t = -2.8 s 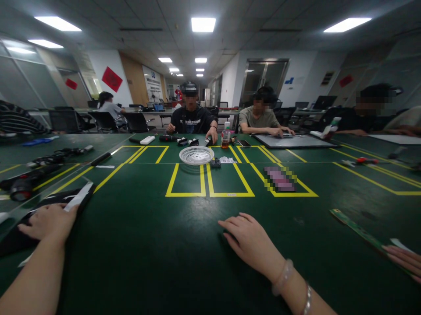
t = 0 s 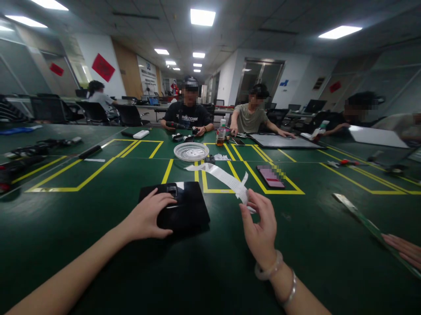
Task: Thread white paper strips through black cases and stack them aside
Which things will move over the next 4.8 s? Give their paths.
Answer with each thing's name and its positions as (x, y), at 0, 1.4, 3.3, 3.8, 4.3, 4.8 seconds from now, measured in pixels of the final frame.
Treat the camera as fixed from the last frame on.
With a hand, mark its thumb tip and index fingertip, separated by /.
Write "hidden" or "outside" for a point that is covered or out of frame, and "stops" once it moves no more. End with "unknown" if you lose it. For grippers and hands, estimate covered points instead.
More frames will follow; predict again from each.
white flat ribbon strip: (225, 178) (181, 230) (68, 193) (50, 203) (52, 200) (55, 198)
glossy black plastic case: (175, 208) (189, 220) (55, 193) (36, 206) stops
left hand: (169, 230)/(176, 203) (172, 219)/(176, 216) (88, 190)/(85, 193) (78, 197)/(90, 203) unknown
right hand: (243, 206)/(246, 189) (222, 237)/(212, 234) (221, 223)/(213, 222) stops

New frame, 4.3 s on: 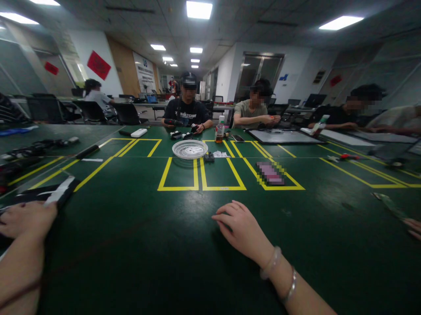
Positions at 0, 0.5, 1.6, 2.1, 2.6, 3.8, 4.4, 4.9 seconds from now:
white flat ribbon strip: (49, 202) (51, 200) (183, 232) (182, 232) (180, 231) (169, 252) (181, 229) (180, 230)
glossy black plastic case: (30, 207) (30, 207) (30, 207) (31, 208) (32, 210) (185, 221) stops
right hand: (220, 222)/(213, 221) (220, 222)/(213, 221) (213, 241)/(202, 219) (216, 240)/(204, 227) (214, 238)/(204, 224) (208, 249)/(199, 241) (212, 233)/(208, 231) (210, 240)/(208, 236)

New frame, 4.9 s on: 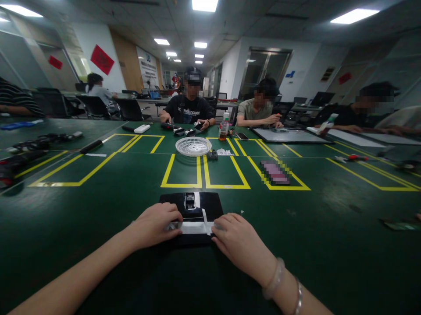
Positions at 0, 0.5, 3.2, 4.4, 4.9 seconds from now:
white flat ribbon strip: (184, 227) (184, 228) (107, 177) (176, 228) (176, 228)
glossy black plastic case: (191, 218) (192, 217) (38, 205) (38, 205) (40, 201)
left hand: (179, 231)/(181, 224) (188, 249)/(195, 210) (130, 182)/(140, 188) (118, 187)/(111, 187) (85, 193)/(64, 218)
right hand: (214, 239)/(212, 235) (220, 225)/(212, 217) (220, 227)/(211, 218) (219, 235)/(208, 224) (219, 235)/(209, 227)

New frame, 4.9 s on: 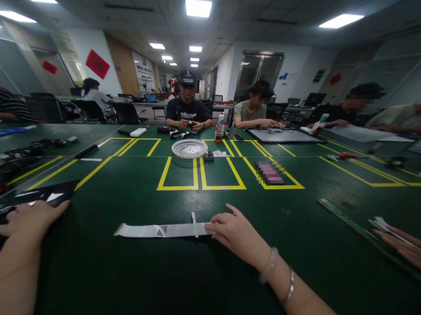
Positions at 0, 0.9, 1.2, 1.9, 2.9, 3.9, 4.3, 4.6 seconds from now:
white flat ribbon strip: (171, 230) (161, 249) (162, 252) (174, 231) (174, 227) (175, 227) (175, 227) (171, 225)
glossy black plastic case: (32, 208) (122, 175) (182, 205) (187, 216) (187, 216) (187, 216) (187, 217) (182, 215)
left hand: (79, 198)/(57, 225) (135, 191)/(129, 176) (178, 229)/(185, 205) (169, 220)/(168, 226) (169, 224)/(166, 221) (177, 226)/(179, 215) (182, 247)/(191, 209) (178, 241)/(184, 212)
right hand: (215, 235)/(204, 228) (211, 246)/(198, 239) (208, 252)/(203, 245) (212, 235)/(205, 231) (213, 232)/(208, 230) (209, 234)/(202, 226) (212, 226)/(203, 217) (215, 223)/(206, 217)

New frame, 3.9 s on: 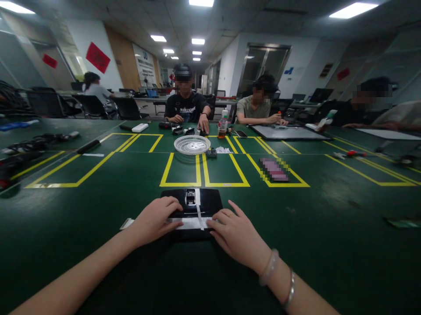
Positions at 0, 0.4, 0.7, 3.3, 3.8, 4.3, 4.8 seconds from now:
white flat ribbon strip: (179, 224) (179, 224) (174, 222) (51, 199) (58, 198) (60, 199) (166, 205)
glossy black plastic case: (191, 214) (191, 214) (186, 212) (36, 203) stops
left hand: (180, 223)/(182, 211) (185, 244)/(195, 206) (182, 238)/(188, 209) (71, 190)/(58, 209) (70, 192)/(57, 209) (86, 188)/(80, 194) (164, 211)/(165, 202)
right hand: (213, 231)/(206, 224) (216, 223)/(208, 214) (219, 221)/(210, 215) (220, 225)/(212, 221) (219, 226)/(211, 221) (219, 226)/(211, 221) (216, 230)/(207, 211)

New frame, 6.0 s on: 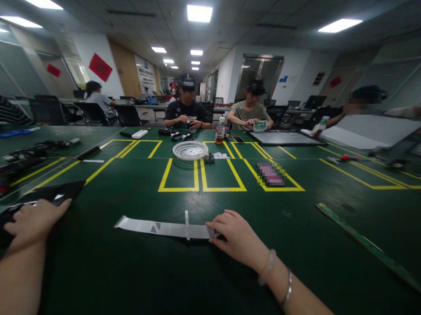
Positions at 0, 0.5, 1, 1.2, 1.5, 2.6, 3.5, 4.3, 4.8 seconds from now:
white flat ribbon strip: (171, 229) (168, 232) (165, 241) (162, 252) (159, 257) (176, 224) (174, 225) stops
glossy black plastic case: (38, 208) (43, 203) (165, 194) (182, 213) (184, 215) stops
left hand: (81, 197)/(63, 207) (83, 196)/(73, 208) (166, 217)/(169, 191) (179, 240)/(188, 210) (182, 240)/(190, 213) (167, 222)/(168, 220) (165, 222)/(164, 220) (167, 222)/(164, 224) (169, 222)/(164, 223)
right hand: (212, 240)/(204, 226) (211, 242)/(202, 227) (210, 246)/(200, 232) (210, 251)/(199, 237) (209, 253)/(199, 238) (218, 224)/(209, 219) (212, 234)/(202, 223) (214, 230)/(210, 224) (210, 233)/(202, 221)

